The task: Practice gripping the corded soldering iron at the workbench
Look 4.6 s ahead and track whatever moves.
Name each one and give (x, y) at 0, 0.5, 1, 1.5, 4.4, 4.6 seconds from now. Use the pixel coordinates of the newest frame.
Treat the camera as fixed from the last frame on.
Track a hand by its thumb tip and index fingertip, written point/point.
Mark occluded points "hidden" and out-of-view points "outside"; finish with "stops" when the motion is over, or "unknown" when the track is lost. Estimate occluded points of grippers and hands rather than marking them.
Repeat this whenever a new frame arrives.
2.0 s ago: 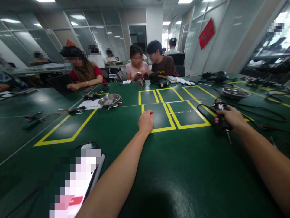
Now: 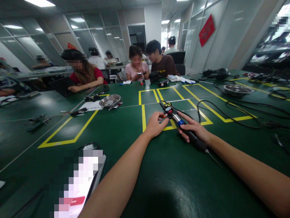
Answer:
right hand: (182, 127)/(178, 111) (183, 127)/(178, 112) (180, 128)/(174, 121) (179, 128)/(175, 119) (181, 129)/(178, 112) unknown

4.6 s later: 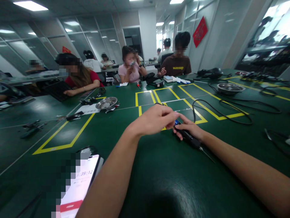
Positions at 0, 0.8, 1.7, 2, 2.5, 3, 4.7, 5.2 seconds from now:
black and blue corded soldering iron: (178, 127) (179, 126) (178, 126) (179, 126) (178, 126) (177, 128) (228, 112) (181, 118)
left hand: (178, 119)/(172, 126) (163, 116)/(164, 119) (162, 116)/(164, 119) (161, 117)/(164, 119) (162, 117)/(163, 119) (161, 118)/(162, 119) (146, 114)/(145, 114) (149, 109)/(150, 116)

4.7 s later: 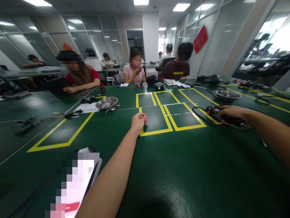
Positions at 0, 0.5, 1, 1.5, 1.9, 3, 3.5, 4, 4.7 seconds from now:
black and blue corded soldering iron: (227, 118) (183, 121) (176, 128) stops
left hand: (148, 116)/(147, 115) (152, 111)/(152, 118) (157, 111)/(159, 119) (160, 119)/(160, 122) (159, 118)/(159, 121) (160, 119)/(160, 122) stops
right hand: (217, 113)/(216, 108) (179, 118)/(181, 108) (173, 129)/(171, 114) (173, 132)/(169, 116) (174, 130)/(171, 115) (174, 130)/(171, 114) (174, 130)/(171, 115) stops

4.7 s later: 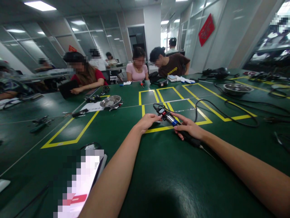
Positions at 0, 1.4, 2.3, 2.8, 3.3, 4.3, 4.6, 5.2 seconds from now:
black and blue corded soldering iron: (177, 126) (232, 107) (235, 111) (229, 111) (218, 109) (175, 126) stops
right hand: (176, 129)/(171, 112) (222, 107)/(227, 98) (225, 108)/(224, 107) (220, 111)/(224, 104) (210, 106)/(218, 96) (172, 129)/(170, 112) stops

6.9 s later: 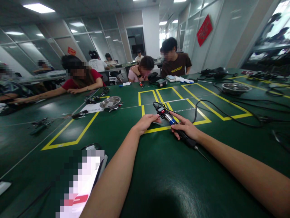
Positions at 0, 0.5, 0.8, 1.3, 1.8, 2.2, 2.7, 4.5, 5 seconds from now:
black and blue corded soldering iron: (174, 125) (174, 124) (175, 124) (174, 124) (175, 125) (174, 125) (174, 126) (240, 108) (236, 107)
right hand: (172, 127)/(171, 111) (173, 127)/(171, 111) (172, 127)/(171, 111) (172, 126)/(171, 111) (172, 126)/(171, 111) (173, 127)/(171, 111) (172, 128)/(170, 112) (229, 105)/(230, 106) (226, 106)/(228, 106)

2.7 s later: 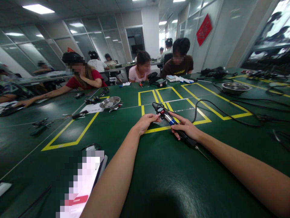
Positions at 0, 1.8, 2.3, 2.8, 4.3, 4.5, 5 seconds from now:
black and blue corded soldering iron: (174, 125) (240, 107) (237, 106) (214, 98) (174, 125) stops
right hand: (173, 128)/(170, 111) (230, 105)/(230, 106) (226, 105)/(228, 106) (206, 94)/(215, 84) (171, 127)/(169, 112) stops

